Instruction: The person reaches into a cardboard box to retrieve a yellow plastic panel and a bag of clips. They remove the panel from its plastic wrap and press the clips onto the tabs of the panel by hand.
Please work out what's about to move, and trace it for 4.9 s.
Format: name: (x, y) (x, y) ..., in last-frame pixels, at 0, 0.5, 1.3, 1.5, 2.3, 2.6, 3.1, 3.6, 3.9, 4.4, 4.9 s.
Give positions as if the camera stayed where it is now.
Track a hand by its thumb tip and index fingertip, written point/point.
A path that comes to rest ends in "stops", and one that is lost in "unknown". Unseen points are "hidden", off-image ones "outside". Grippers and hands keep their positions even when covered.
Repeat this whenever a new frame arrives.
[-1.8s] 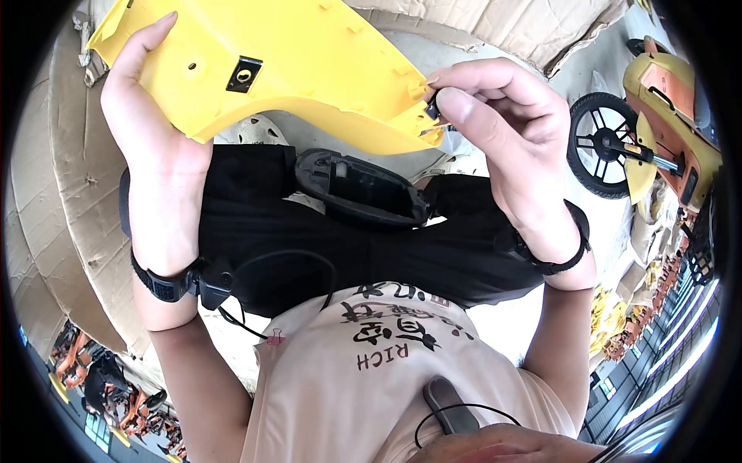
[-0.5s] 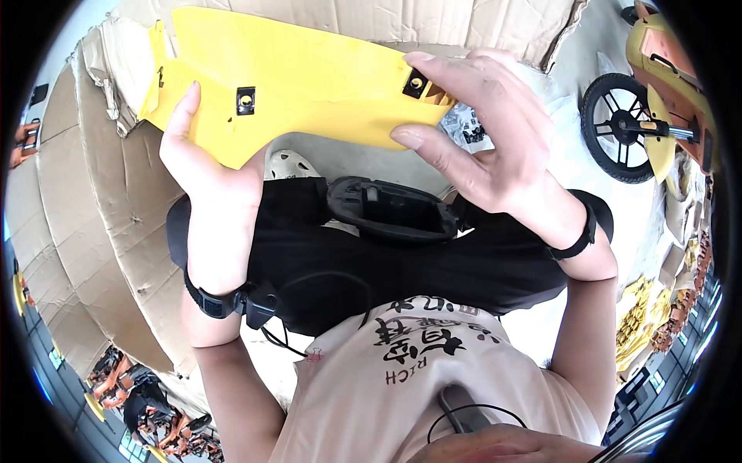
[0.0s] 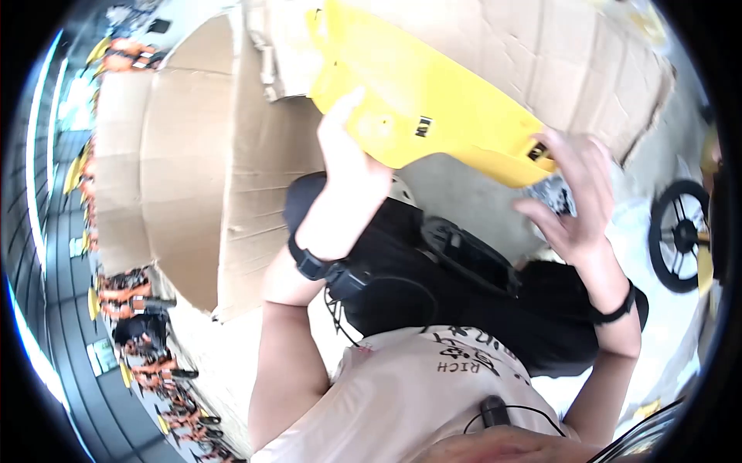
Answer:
yellow plastic panel: (423, 98) (158, 141) hidden hidden hidden hidden hidden hidden hidden hidden hidden
yellow plastic panel: hidden hidden hidden hidden hidden hidden (423, 27) (442, 122) (449, 136) (432, 125) (414, 116)
clear plastic wrap: hidden hidden hidden hidden hidden hidden (395, 8) (442, 146) (445, 160) (478, 156) (459, 155)
left hand: (359, 87)/(361, 68) (143, 160)/(147, 153) (229, 182)/(232, 176) (200, 85)/(205, 87) unknown
right hand: (520, 199)/(547, 133) (559, 381)/(606, 326) (564, 210)/(563, 211) (548, 207)/(548, 202) (544, 206)/(547, 202) (559, 201)/(557, 198) (561, 208)/(559, 207) (584, 176)/(573, 174) (546, 191)/(520, 219) (589, 152)/(578, 151) (517, 223)/(519, 201)

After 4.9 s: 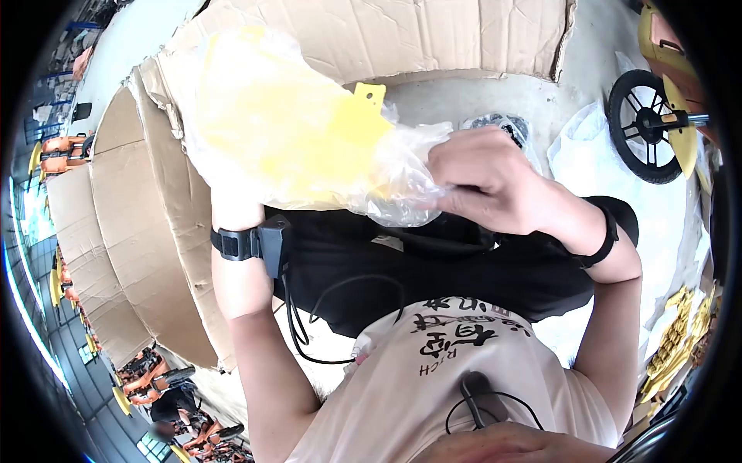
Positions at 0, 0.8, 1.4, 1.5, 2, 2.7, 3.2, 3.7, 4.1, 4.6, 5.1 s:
yellow plastic panel: (299, 122) (288, 107) (293, 88) (313, 85) (372, 102) (491, 40) (543, 66) (523, 133) (513, 156) outside (530, 13)
clear plastic wrap: (342, 145) (347, 135) (349, 91) (303, 86) (289, 116) (336, 113) (380, 99) (399, 96) (346, 144) (405, 107) (397, 138)
left hand: (199, 77)/(232, 45) (185, 76)/(220, 40) (170, 69)/(213, 27) (176, 59)/(228, 18) (196, 61)/(229, 54) (270, 58)/(281, 24) (301, 73)/(309, 48) (268, 164)/(275, 81) (292, 77)/(303, 63) (327, 133)/(334, 117) (371, 119)/(385, 46)
right hand: (430, 189)/(421, 165) (437, 245)/(462, 220) (483, 116)/(472, 91) (425, 113)/(438, 88) (440, 127)/(435, 120) (543, 47)/(522, 57) (523, 74)/(505, 89) (556, 129)/(550, 122) (544, 130)/(542, 130) (632, 34)/outside (615, 9)/outside

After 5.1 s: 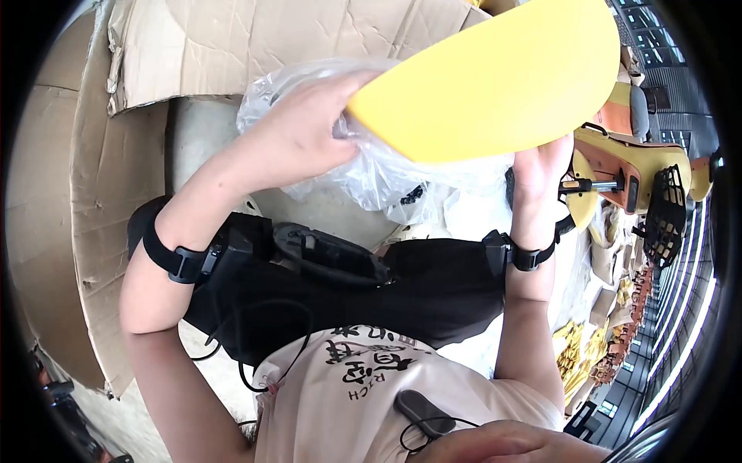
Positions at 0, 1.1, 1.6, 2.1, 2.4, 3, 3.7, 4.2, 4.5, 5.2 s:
yellow plastic panel: (499, 87) (489, 53) (429, 59) (406, 65) (424, 64) (353, 94) (415, 84) (372, 136) (382, 157) (387, 162)
clear plastic wrap: (359, 156) (362, 147) (361, 130) (320, 148) (330, 220) stops
left hand: (351, 130)/(392, 71) (333, 60)/(352, 63) (354, 123)/(360, 76) (296, 70)/(300, 57) (185, 61)/(190, 16) outside/(342, 22) (396, 180)/(365, 56) (353, 116)/(363, 118) (370, 148)/(368, 141) (373, 151)/(372, 146)
right hand: (571, 102)/(550, 71) (539, 63)/(526, 34) (540, 50)/(526, 20) (486, 56)/(469, 26) (522, 55)/(496, 27) (400, 141)/(403, 119) (388, 146)/(393, 136) (475, 121)/(443, 108) (478, 127)/(458, 131) (468, 131)/(444, 117)

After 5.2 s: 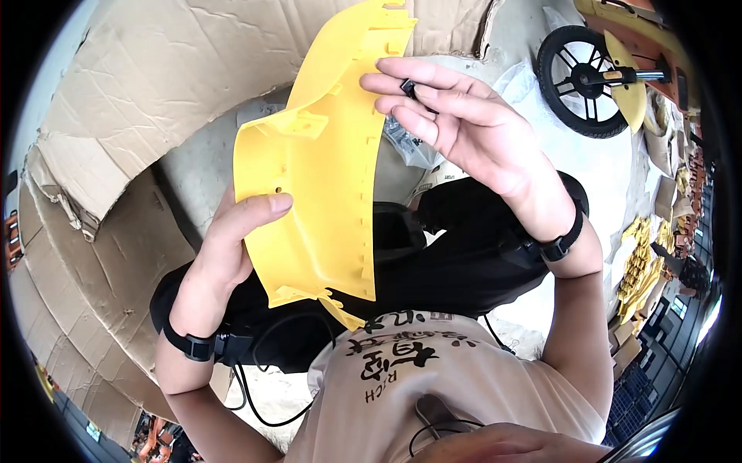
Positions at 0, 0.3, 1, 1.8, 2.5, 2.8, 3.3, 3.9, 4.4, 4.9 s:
yellow plastic panel: (325, 179) (322, 174) (328, 140) (331, 129) (336, 129) (340, 128) (351, 173) (339, 156) (271, 156) (276, 163)
small black metal clip: (409, 88) (417, 78) (444, 53) (448, 60) (439, 73) (432, 74) (447, 58) (444, 57) hidden hidden
left hand: (284, 195)/(306, 155) (287, 195)/(299, 140) (305, 203)/(276, 109) (304, 203)/(274, 100) (290, 210)/(278, 97) (297, 199)/(288, 101) (321, 242)/(317, 116) (304, 224)/(292, 107) (265, 214)/(237, 110) (264, 210)/(241, 114)
right hand: (432, 76)/(387, 66) (438, 69)/(396, 68) (472, 59)/(441, 54) (468, 59)/(450, 81) (457, 68)/(436, 80) (443, 75)/(429, 81) (473, 45)/(429, 67) (460, 51)/(458, 97) (546, 451)/(541, 412) (543, 462)/(540, 429)

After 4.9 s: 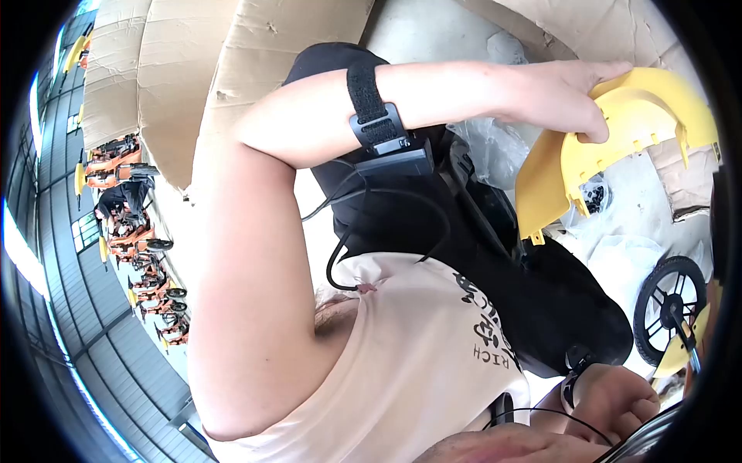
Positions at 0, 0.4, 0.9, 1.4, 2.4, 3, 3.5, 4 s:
yellow plastic panel: (614, 127) (576, 143) (573, 148) (570, 151) (609, 130) (638, 143) (639, 131) (638, 133)
small black metal clip: hidden hidden hidden hidden (665, 204) (670, 218) (673, 216) (666, 211)
left hand: (589, 135)/(614, 75) (593, 143)/(651, 81) (594, 124)/(644, 83) (595, 122)/(640, 75) (606, 127)/(625, 77) (624, 160)/(632, 84) (596, 147)/(633, 77) (586, 144)/(632, 78)
right hand: outside/(594, 453) outside/(606, 432) outside/(626, 427) outside/(616, 439) (673, 209)/(671, 180) (673, 227)/(675, 196) (677, 225)/(675, 197) (666, 224)/(670, 198)

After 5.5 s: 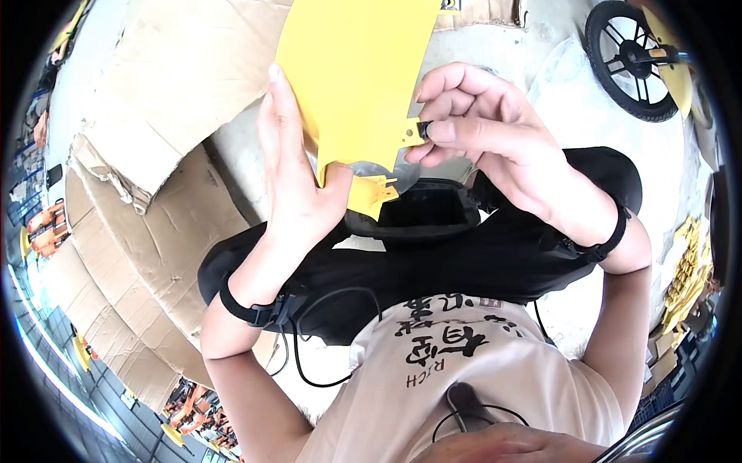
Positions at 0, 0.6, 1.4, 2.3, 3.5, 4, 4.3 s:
yellow plastic panel: (354, 81) (368, 88) (347, 72) (377, 67) (376, 75) (288, 74) (282, 74)
small black metal clip: (450, 5) (470, 30) hidden hidden hidden outside outside
small black metal clip: (423, 130) (415, 150) hidden (427, 128) hidden (301, 79) (241, 86)
left hand: (329, 141)/(274, 64) (334, 137)/(279, 67) (309, 126)/(256, 61) (343, 131)/(291, 62) (346, 140)/(300, 66) (283, 143)/(230, 66) (263, 152)/(249, 82)
right hand: (443, 124)/(420, 97) (432, 143)/(411, 112) (415, 118)/(389, 126) (416, 135)/(401, 147) (415, 144)/(398, 153) (472, 97)/(471, 95) (460, 94)/(459, 90)

